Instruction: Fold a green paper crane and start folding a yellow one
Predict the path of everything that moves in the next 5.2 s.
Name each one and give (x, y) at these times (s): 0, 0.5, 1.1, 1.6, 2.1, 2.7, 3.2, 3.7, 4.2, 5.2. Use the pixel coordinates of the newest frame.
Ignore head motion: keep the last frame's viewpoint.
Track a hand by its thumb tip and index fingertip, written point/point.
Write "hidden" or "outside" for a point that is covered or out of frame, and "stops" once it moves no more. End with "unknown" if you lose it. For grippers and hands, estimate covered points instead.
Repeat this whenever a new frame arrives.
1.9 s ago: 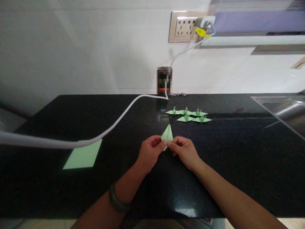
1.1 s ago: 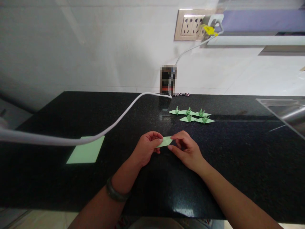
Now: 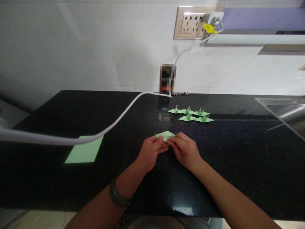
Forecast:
partly folded green paper crane: (165, 135) (166, 138) (165, 137) (165, 134) (167, 135) (166, 136) (168, 142) (165, 141) stops
right hand: (172, 143)/(168, 143) (172, 141)/(170, 145) (171, 140)/(171, 143) (172, 140)/(178, 149) (168, 142)/(169, 143) (171, 139)/(170, 145) (175, 135)/(170, 135) (168, 143)/(168, 150) (168, 143)/(166, 146) (171, 146)/(164, 143)

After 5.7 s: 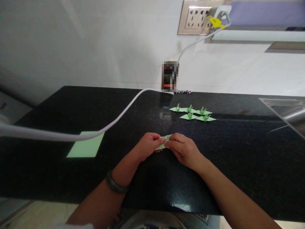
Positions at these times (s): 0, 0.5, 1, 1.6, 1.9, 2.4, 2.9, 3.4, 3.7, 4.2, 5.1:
partly folded green paper crane: (164, 141) (164, 146) (166, 144) (167, 136) stops
left hand: (167, 138)/(165, 146) (170, 142)/(167, 149) (173, 151)/(169, 151) (171, 143)/(170, 141) (171, 144)/(170, 143) (171, 144)/(172, 143) (170, 141)/(171, 143) (171, 141)/(171, 142) (172, 145)/(171, 144) (170, 144)/(170, 145) (173, 146)/(172, 144)
right hand: (170, 147)/(165, 147) (169, 146)/(168, 148) (171, 146)/(172, 147) (170, 141)/(172, 141) stops

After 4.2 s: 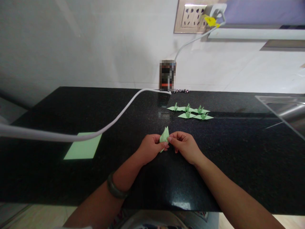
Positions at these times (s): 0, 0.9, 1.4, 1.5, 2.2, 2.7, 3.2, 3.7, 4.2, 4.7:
left hand: (169, 143)/(169, 144) (171, 145)/(171, 143) (173, 149)/(173, 143) (174, 152)/(174, 144) (166, 135)/(169, 142) (168, 140)/(169, 135) (170, 140)/(169, 139) (170, 141)/(170, 140) (168, 140)/(168, 139) (167, 139)/(167, 139)
right hand: (169, 138)/(169, 141) (168, 139)/(170, 140) (171, 135)/(172, 141) (172, 134)/(173, 141) (173, 140)/(168, 138) (172, 139)/(169, 141) (175, 142)/(169, 140) (173, 142)/(170, 140) (174, 140)/(169, 136) (171, 143)/(166, 139)

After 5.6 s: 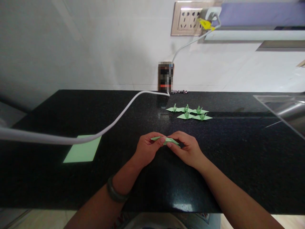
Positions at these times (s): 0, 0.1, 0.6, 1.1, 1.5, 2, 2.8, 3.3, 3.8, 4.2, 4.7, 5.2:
partly folded green paper crane: (166, 141) (166, 141) (167, 141) (167, 143) (167, 144) (167, 143) (165, 137) (164, 135) (165, 138) stops
left hand: (166, 139)/(167, 140) (166, 140)/(167, 140) (168, 144)/(167, 142) (168, 143)/(167, 144) (166, 140)/(169, 143) (165, 139)/(165, 141) (163, 135)/(163, 131) (166, 140)/(167, 138) (164, 139)/(164, 140) (169, 143)/(169, 139) (166, 142)/(168, 140) (166, 140)/(167, 138)
right hand: (169, 145)/(167, 141) (170, 144)/(166, 142) (172, 145)/(170, 145) (171, 145)/(169, 146) (173, 141)/(171, 146) (172, 140)/(171, 140) (172, 139)/(169, 139) (170, 140)/(168, 142) (167, 140)/(166, 142) (168, 139)/(167, 140) stops

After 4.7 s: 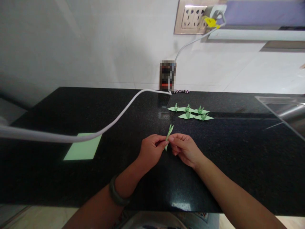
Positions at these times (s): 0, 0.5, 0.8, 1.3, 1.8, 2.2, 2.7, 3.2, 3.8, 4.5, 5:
partly folded green paper crane: (168, 137) (167, 137) (166, 137) (167, 136) (166, 137) (165, 138) (170, 138) (167, 140) (168, 142) stops
right hand: (170, 138)/(169, 142) (170, 138)/(167, 140) (168, 141)/(166, 142) (170, 138)/(167, 141) (168, 140)/(167, 143) (167, 142)/(166, 142) (169, 139)/(170, 136) (174, 141)/(171, 141) (174, 144)/(170, 143) stops

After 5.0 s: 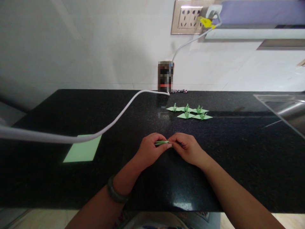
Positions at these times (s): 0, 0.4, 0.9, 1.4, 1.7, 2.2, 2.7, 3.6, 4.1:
partly folded green paper crane: (165, 142) (166, 143) (167, 142) (168, 135) stops
left hand: (169, 144)/(167, 144) (163, 138)/(167, 142) (164, 139)/(165, 141) (162, 135)/(160, 129) (165, 138)/(164, 137) (165, 137)/(164, 138) (166, 139)/(165, 137) (165, 141)/(168, 139) (165, 142)/(168, 140)
right hand: (172, 143)/(168, 145) (172, 142)/(168, 144) (172, 141)/(168, 144) (172, 136)/(171, 139) (168, 139)/(169, 142) (169, 138)/(170, 137) (169, 138)/(171, 138) (171, 138)/(169, 140) (171, 140)/(166, 140)

